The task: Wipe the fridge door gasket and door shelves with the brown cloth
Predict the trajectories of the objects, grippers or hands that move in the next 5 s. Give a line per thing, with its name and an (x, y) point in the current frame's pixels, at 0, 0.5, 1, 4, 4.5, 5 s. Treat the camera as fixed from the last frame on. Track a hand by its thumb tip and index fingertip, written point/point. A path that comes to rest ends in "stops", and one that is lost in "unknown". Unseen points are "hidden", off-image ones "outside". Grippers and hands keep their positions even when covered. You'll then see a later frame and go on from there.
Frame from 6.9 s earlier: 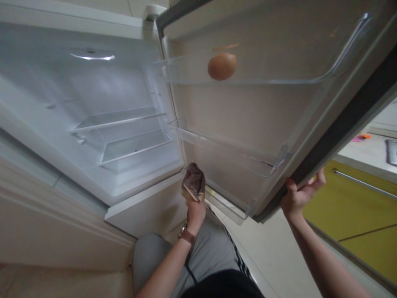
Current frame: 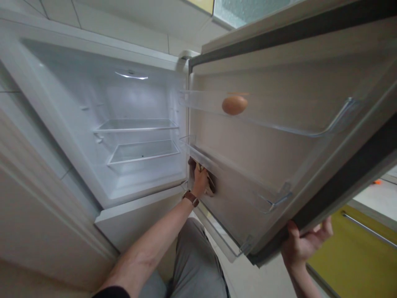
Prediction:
brown patterned cloth: hidden (246, 203) hidden hidden (234, 197) (212, 180)
right hand: (287, 220)/(324, 211) (293, 218)/(324, 208) (295, 207)/(319, 196) (291, 214)/(323, 205) stops

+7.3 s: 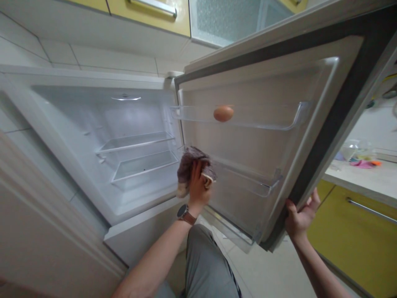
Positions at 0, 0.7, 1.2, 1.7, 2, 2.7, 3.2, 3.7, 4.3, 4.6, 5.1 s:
brown patterned cloth: (194, 168) (226, 198) (206, 204) (186, 152) (189, 151) (184, 147) (197, 146) (198, 147) (248, 168) (237, 163) (222, 160)
left hand: (213, 181)/(211, 167) (212, 175)/(221, 174) (192, 180)/(199, 178) (194, 132)/(196, 136) (199, 130)/(200, 134) (175, 119)/(178, 125) (201, 139)/(203, 138) (205, 140)/(205, 142) (256, 179)/(257, 183) (238, 167)/(240, 169) (214, 156)/(216, 157)
right hand: (286, 200)/(313, 187) (284, 204)/(314, 190) (284, 203)/(314, 190) (282, 208)/(315, 196) stops

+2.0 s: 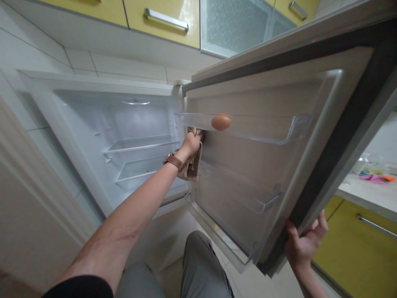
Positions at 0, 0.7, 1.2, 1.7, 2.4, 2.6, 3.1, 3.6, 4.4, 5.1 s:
brown patterned cloth: (192, 156) (187, 152) (200, 151) (201, 152) (250, 176) (239, 171) (224, 166) (227, 167) (236, 161) (253, 175)
left hand: (203, 136)/(203, 139) (180, 124)/(183, 129) (204, 145)/(207, 143) (208, 146)/(208, 147) (258, 188)/(259, 192) (240, 175)/(242, 176) (217, 162)/(218, 163) (228, 171)/(230, 172) (256, 156)/(259, 154) (248, 174)/(254, 175)

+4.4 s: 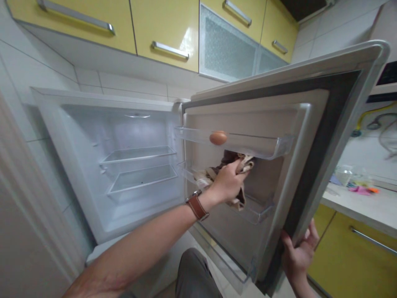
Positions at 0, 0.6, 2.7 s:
brown patterned cloth: (231, 174) (247, 187) (346, 258)
left hand: (249, 169)/(251, 167) (243, 186)/(248, 187) (231, 247)/(231, 233)
right hand: (281, 230)/(310, 220) (283, 226)/(310, 216) (380, 257)/(352, 237)

